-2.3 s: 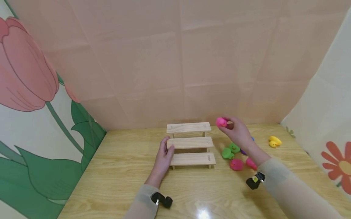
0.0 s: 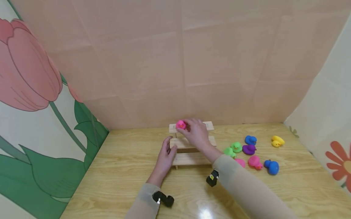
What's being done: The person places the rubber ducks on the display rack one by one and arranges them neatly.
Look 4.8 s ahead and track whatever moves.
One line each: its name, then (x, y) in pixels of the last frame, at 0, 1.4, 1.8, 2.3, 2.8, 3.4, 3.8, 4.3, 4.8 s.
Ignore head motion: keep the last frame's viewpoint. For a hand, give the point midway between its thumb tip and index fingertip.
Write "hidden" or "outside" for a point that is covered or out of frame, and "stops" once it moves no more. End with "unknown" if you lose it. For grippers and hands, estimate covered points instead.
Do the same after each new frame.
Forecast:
right hand: (186, 125) (191, 125) (204, 124) (221, 127) (231, 132) (242, 136) (244, 139) (244, 142) (243, 144)

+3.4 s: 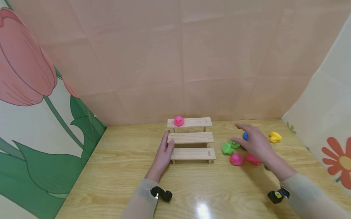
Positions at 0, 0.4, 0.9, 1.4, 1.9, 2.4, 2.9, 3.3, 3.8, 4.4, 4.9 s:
green rubber duck: (235, 144) (235, 144) (235, 144) (235, 144) (235, 144) (235, 142) (235, 140) (234, 135) (232, 131) (225, 127) (219, 126)
right hand: (240, 132) (243, 135) (243, 138) (241, 140) (240, 142) (240, 142) (240, 139) (241, 134) (238, 131) (231, 128) (225, 126)

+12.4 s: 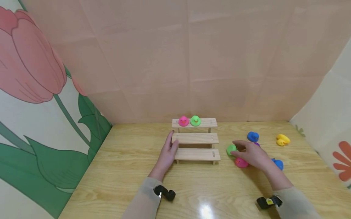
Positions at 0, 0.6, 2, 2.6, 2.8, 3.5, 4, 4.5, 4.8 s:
green rubber duck: (232, 150) (232, 150) (239, 140) (240, 137) (240, 136) (236, 132) (229, 127) (222, 122) (218, 122)
right hand: (238, 148) (237, 149) (241, 137) (241, 134) (242, 134) (240, 131) (234, 128) (227, 122) (223, 120)

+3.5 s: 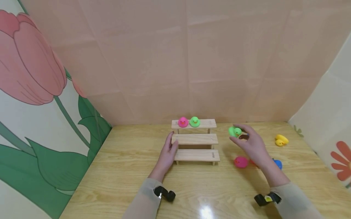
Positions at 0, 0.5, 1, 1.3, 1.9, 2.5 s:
green rubber duck: (235, 132) (228, 128) (221, 123) (217, 122) (210, 121) (208, 121)
right hand: (239, 131) (233, 128) (226, 123) (222, 121) (216, 120) (213, 120)

